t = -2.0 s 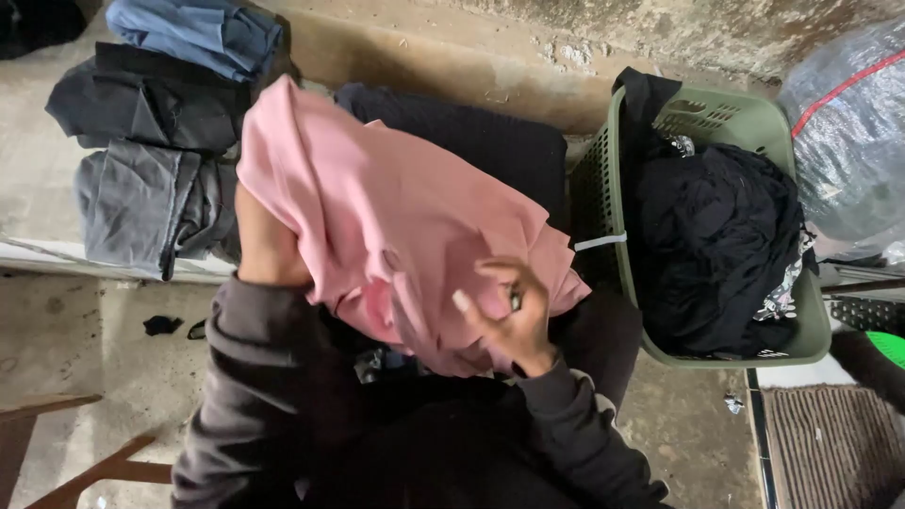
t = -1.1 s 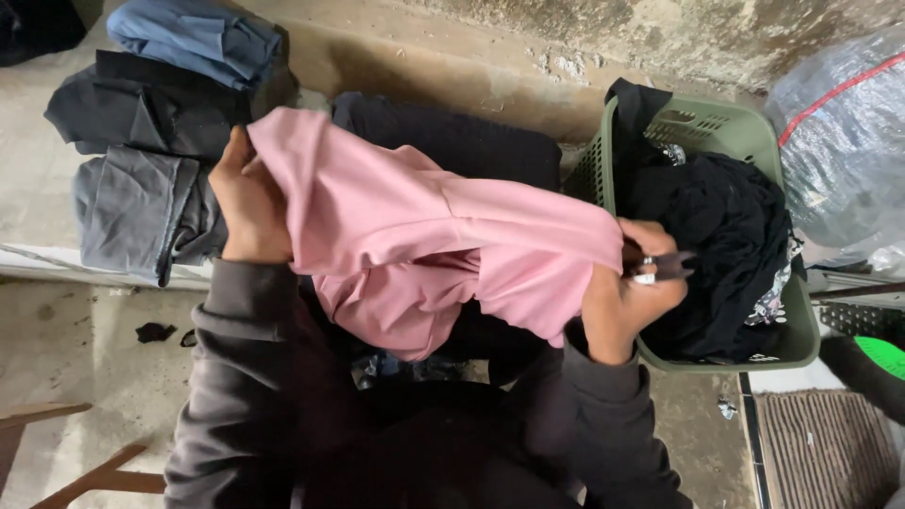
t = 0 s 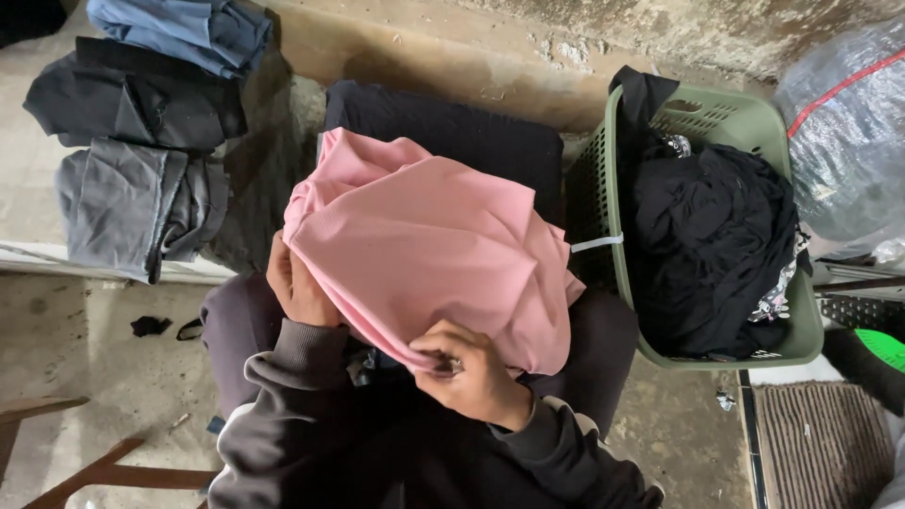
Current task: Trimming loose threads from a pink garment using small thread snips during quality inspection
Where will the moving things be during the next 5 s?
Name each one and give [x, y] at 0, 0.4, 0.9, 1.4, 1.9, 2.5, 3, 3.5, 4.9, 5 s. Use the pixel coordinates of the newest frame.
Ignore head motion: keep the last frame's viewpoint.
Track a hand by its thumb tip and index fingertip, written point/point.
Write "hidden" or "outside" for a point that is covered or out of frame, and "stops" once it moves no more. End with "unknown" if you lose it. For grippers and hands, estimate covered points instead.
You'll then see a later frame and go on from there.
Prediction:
small metal thread snips: [451, 365] [504, 321] [584, 264] [579, 251] [615, 250] [667, 235] [647, 241] [627, 242] [598, 288] [623, 282]
left hand: [297, 233]/[319, 250] [300, 235]/[316, 237] [393, 236]/[402, 208] [359, 219]/[374, 226] [385, 246]/[371, 239] [343, 217]/[395, 202] [343, 217]/[392, 212] [427, 244]/[425, 226] [319, 110]/[340, 135] [355, 130]/[369, 138]
right hand: [413, 364]/[414, 349] [475, 318]/[481, 304] [521, 259]/[542, 248] [528, 239]/[528, 245] [573, 225]/[569, 235] [620, 205]/[617, 214] [597, 208]/[599, 220] [579, 209]/[579, 217] [537, 287]/[552, 297] [572, 273]/[587, 276]

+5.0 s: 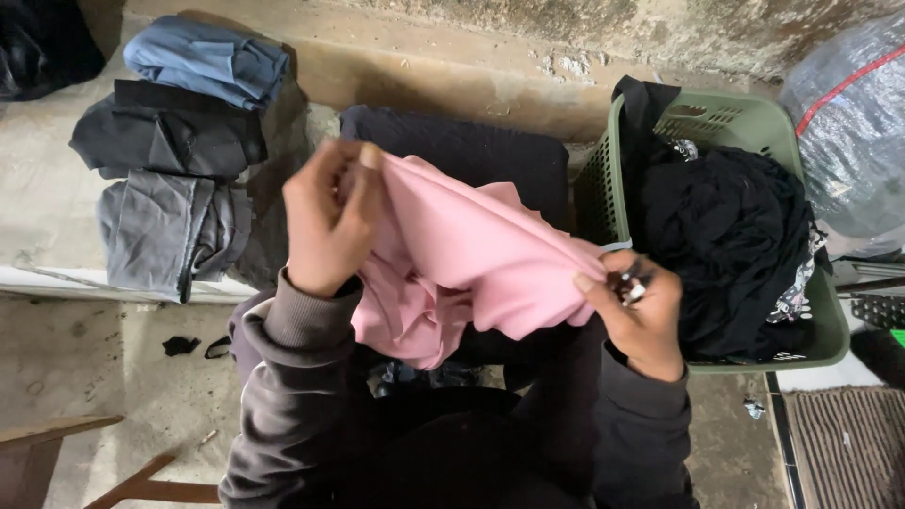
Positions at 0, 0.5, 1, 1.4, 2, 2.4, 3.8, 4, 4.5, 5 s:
pink garment: [452, 254] [425, 232] [447, 247] [451, 259] [460, 242] [445, 234] [444, 230] [441, 231] [436, 231] [432, 238]
small metal thread snips: [629, 284] [606, 275] [569, 283] [551, 312] [650, 231] [641, 211] [629, 278] [637, 280] [627, 262] [612, 249]
left hand: [367, 152]/[379, 158] [509, 293]/[514, 254] [440, 207]/[453, 193] [344, 148]/[355, 137] [407, 181]/[396, 164] [565, 313]/[546, 278] [535, 287]/[520, 244] [536, 292]/[527, 242] [567, 310]/[540, 236] [559, 273]/[541, 235]
right hand: [579, 278]/[594, 280] [542, 271]/[562, 271] [520, 291]/[536, 290] [508, 318]/[517, 321] [593, 220]/[589, 230] [583, 195]/[576, 208] [562, 264]/[563, 254] [572, 258]/[575, 251] [579, 263]/[563, 237] [563, 249]/[552, 235]

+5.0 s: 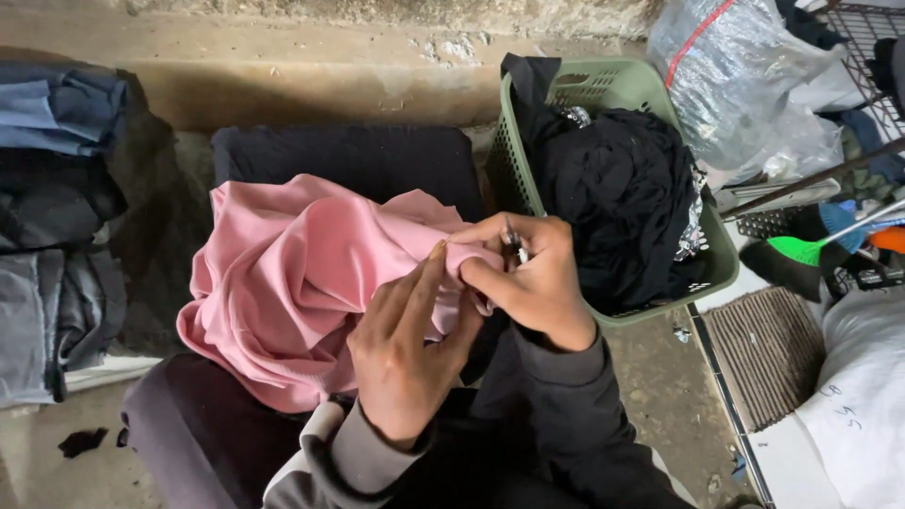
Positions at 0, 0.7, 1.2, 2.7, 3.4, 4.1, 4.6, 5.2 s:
pink garment: [325, 276] [338, 261] [321, 266] [324, 263] [326, 264] [319, 273] stops
small metal thread snips: [515, 245] [501, 237] [526, 274] [494, 309] [506, 289] [506, 281] [512, 273] [500, 268]
left hand: [469, 282]/[440, 249] [445, 277]/[441, 313] [433, 273]/[435, 327] [421, 268]/[427, 258] [427, 274]/[425, 262] [423, 277]/[424, 263] [434, 283]/[429, 260] [435, 284]/[414, 256]
right hand: [468, 255]/[454, 243] [447, 250]/[467, 268] [443, 309]/[456, 251] [442, 263]/[445, 254] [454, 257]/[459, 262] [435, 263]/[449, 266] [446, 266]/[460, 275] [425, 276]/[436, 262]

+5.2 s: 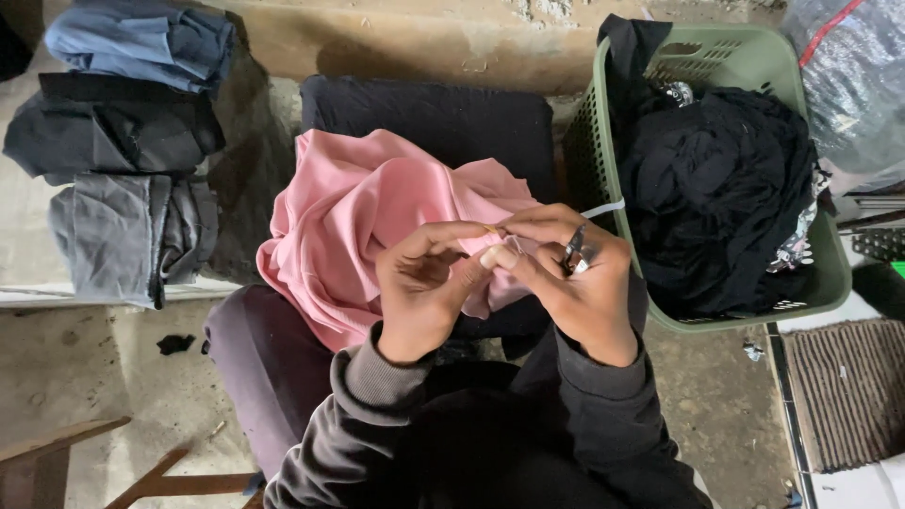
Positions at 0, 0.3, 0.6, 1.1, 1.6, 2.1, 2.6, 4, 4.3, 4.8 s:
small metal thread snips: [575, 252] [580, 247] [576, 243] [587, 234] [593, 223] [592, 209] [560, 217] [540, 229] [514, 246] [510, 243]
left hand: [502, 257]/[485, 226] [494, 254]/[477, 232] [499, 234]/[484, 212] [495, 223]/[481, 198] [500, 225]/[476, 190] [484, 227]/[448, 207] [480, 228]/[431, 244] [493, 236]/[477, 208] stops
right hand: [494, 249]/[507, 235] [492, 238]/[501, 226] [489, 221]/[499, 216] [484, 213]/[496, 202] [502, 208]/[507, 205] [512, 197]/[509, 202] [571, 215]/[513, 197] [553, 223]/[501, 210] [522, 239]/[501, 273] [518, 232]/[497, 277]

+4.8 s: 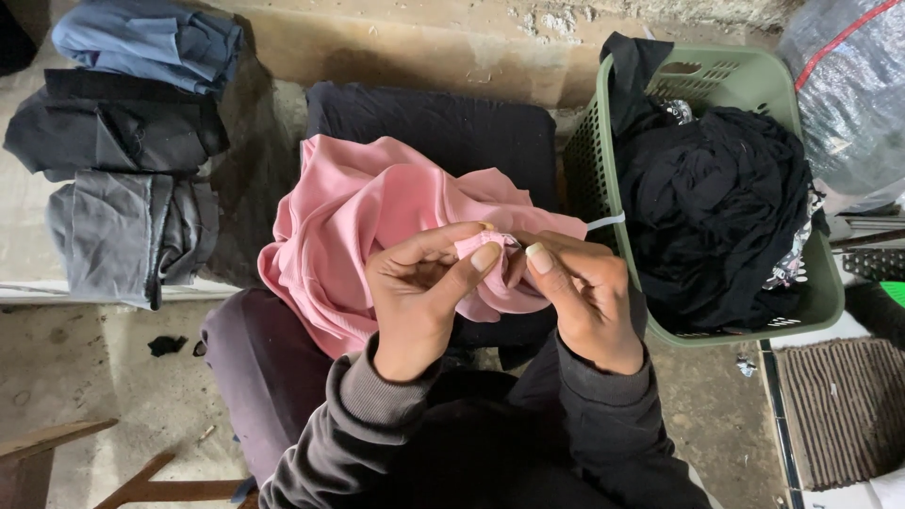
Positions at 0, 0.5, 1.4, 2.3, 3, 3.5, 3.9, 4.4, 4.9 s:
small metal thread snips: [520, 254] [518, 255] [538, 261] [537, 260] [538, 259] [536, 261] [540, 260] [561, 257] [570, 287]
left hand: [499, 252]/[483, 222] [501, 252]/[483, 221] [518, 251]/[497, 219] [510, 251]/[489, 223] [516, 255]/[496, 224] [509, 252]/[489, 225] [514, 251]/[493, 224] [509, 253]/[489, 227] [481, 249]/[468, 218]
right hand: [529, 244]/[506, 288] [523, 248]/[499, 287] [530, 252]/[504, 256] [535, 256]/[513, 259] [536, 251]/[509, 253] [533, 257]/[506, 256] [532, 252]/[506, 251] [519, 264]/[515, 235] [515, 278]/[512, 285]

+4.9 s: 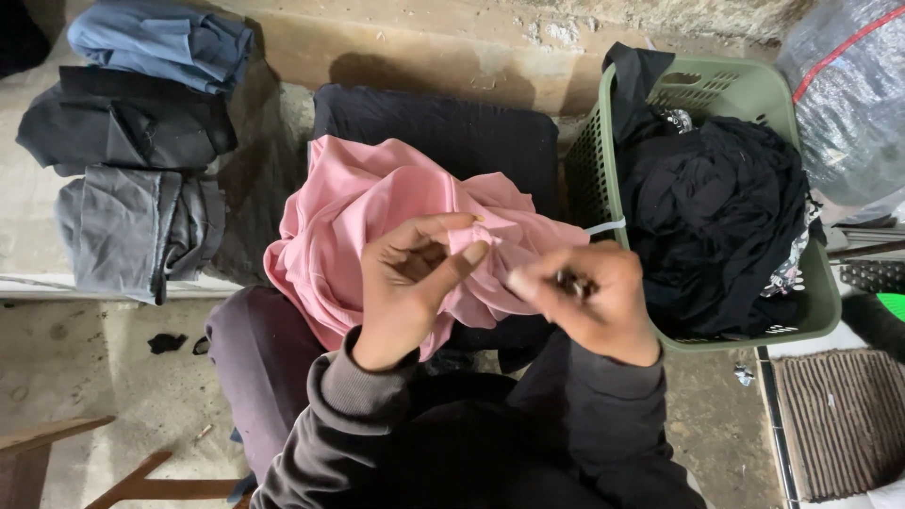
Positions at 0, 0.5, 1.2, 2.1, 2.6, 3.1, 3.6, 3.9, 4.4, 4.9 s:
pink garment: [400, 233] [400, 239] [402, 240] [399, 237] [399, 236] [400, 239] [419, 245] [439, 240] [439, 244] [444, 229]
small metal thread snips: [573, 284] [566, 270] [559, 259] [521, 250] [522, 251] [544, 250] [552, 257] [588, 253] [673, 194] [712, 127]
left hand: [486, 247]/[474, 216] [487, 260]/[474, 227] [494, 260]/[477, 228] [488, 254]/[474, 230] [490, 252]/[475, 227] [436, 255]/[444, 232] [402, 237]/[411, 196] [305, 187]/[311, 150] [269, 202]/[275, 162] [348, 214]/[353, 164]
right hand: [520, 275]/[516, 282] [498, 275]/[513, 228] [508, 248]/[510, 243] [517, 242]/[494, 226] [519, 239]/[497, 227] [493, 283]/[490, 226] [517, 255]/[521, 232] [561, 242]/[564, 243] [621, 201]/[626, 210] [673, 137]/[667, 134]

